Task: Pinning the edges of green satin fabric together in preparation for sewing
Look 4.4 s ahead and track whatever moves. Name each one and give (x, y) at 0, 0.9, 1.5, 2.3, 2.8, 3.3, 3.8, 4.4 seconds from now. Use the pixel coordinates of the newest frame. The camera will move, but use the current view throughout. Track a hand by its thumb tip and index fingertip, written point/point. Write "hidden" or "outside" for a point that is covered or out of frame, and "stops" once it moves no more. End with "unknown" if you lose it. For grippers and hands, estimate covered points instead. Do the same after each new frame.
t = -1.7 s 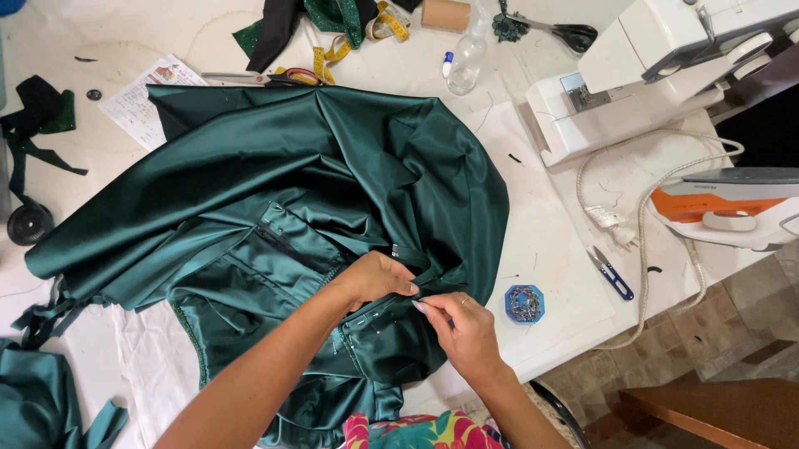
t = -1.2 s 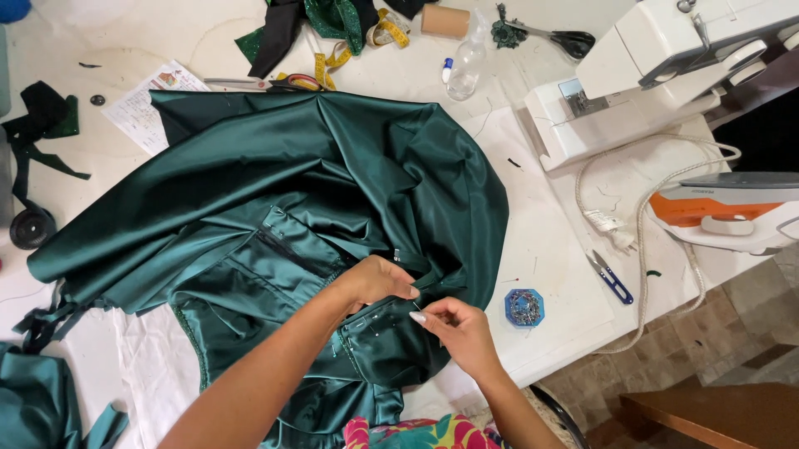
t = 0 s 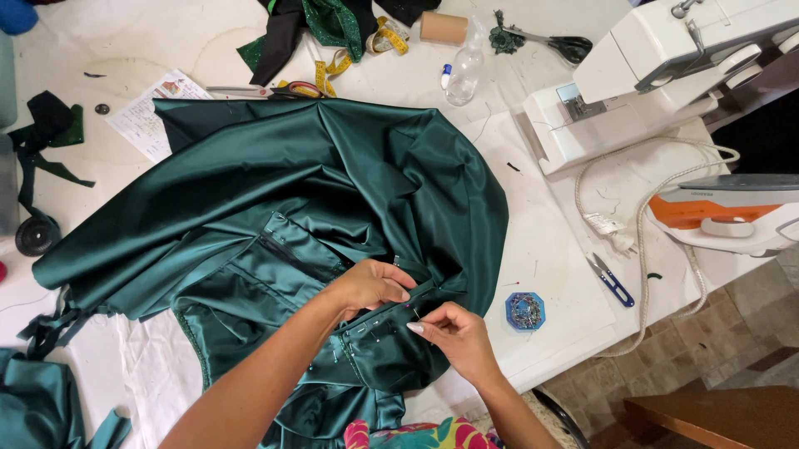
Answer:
left hand: (404, 298)/(413, 288) (402, 298)/(409, 288) (402, 298)/(408, 289) (402, 297)/(407, 286) (402, 297)/(407, 286) (404, 299)/(407, 287) (402, 301)/(407, 289) (431, 318)/(426, 308)
right hand: (412, 326)/(422, 328) (411, 327)/(422, 327) (412, 328)/(421, 328) (412, 327)/(421, 327) (410, 326)/(421, 326) (412, 326)/(421, 327) (410, 323)/(416, 325) (462, 304)/(463, 281)

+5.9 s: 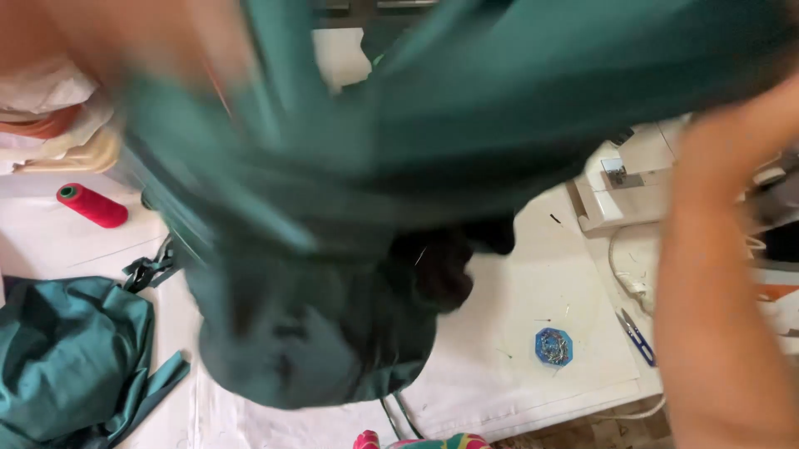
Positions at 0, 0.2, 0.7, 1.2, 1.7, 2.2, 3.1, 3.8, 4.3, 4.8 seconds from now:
green satin dress: (362, 175) (403, 227) (405, 227) (415, 223) (408, 226) (402, 226) (406, 217) stops
right hand: (721, 58)/(670, 72) (540, 254)/(531, 247) (488, 310)/(481, 283) (416, 294)/(409, 277) (353, 310)/(341, 322) (400, 315)/(390, 332) (418, 316)/(412, 294) (417, 313)/(422, 300) (418, 315)/(409, 304) (417, 305)/(424, 302)

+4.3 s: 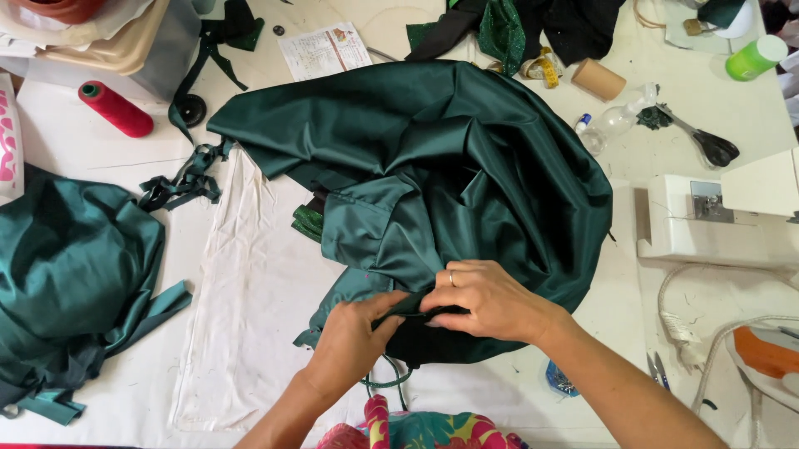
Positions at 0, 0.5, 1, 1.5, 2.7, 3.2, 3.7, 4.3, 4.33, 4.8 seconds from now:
green satin dress: (439, 202) (439, 203) (439, 202) (438, 202) (439, 203) (447, 191) (467, 196) (462, 207) (462, 205) (461, 212)
straight sewing pin: hidden hidden hidden hidden hidden hidden (521, 363) (515, 375) (517, 373) (488, 353)
left hand: (398, 319)/(408, 297) (402, 323)/(416, 305) (399, 316)/(415, 300) (416, 318)/(422, 297) (434, 303)/(427, 299) (423, 297)/(421, 302) (428, 293)/(418, 302) (432, 300)/(432, 296) (432, 301)/(432, 298) (435, 304)/(426, 314)
right hand: (430, 321)/(423, 306) (432, 308)/(440, 306) (428, 310)/(430, 293) (431, 308)/(438, 298) (440, 306)/(441, 297) (444, 294)/(437, 279) (594, 389)/(586, 384) (517, 373)/(518, 371) (517, 374)/(518, 372) (486, 361)/(489, 358)

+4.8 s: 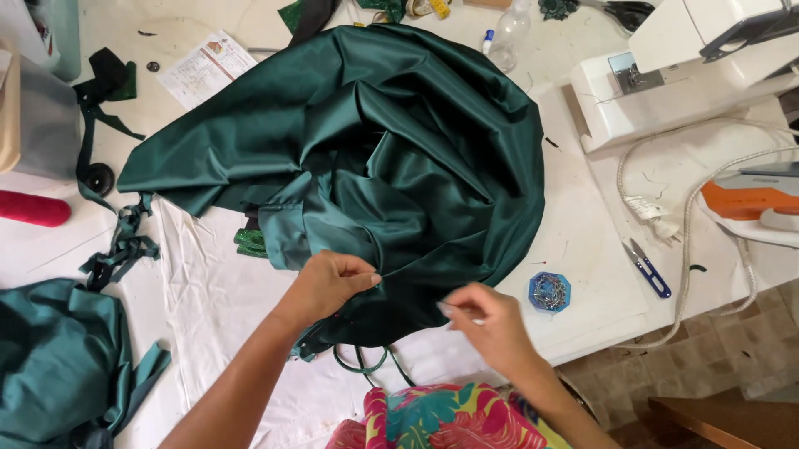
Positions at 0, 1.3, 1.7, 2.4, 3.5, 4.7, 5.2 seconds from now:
green satin dress: (368, 181) (363, 182) (356, 173) (355, 174) (357, 182) stops
straight sewing pin: (441, 306) (414, 311) (503, 317) hidden hidden hidden (501, 308)
straight sewing pin: (538, 262) (538, 262) (538, 262) (541, 264) (414, 279) (398, 293) (390, 296)
left hand: (377, 278)/(371, 290) (381, 280)/(383, 282) (385, 282)/(383, 290) (386, 282)/(386, 290) (385, 279)/(388, 277) (386, 284)/(384, 287) (387, 284)/(386, 287)
right hand: (444, 313)/(447, 309) (420, 313)/(421, 309) (506, 314)/(502, 317) (547, 262)/(547, 261) (420, 290)/(424, 293) (409, 303)/(410, 295) (404, 304)/(405, 295)

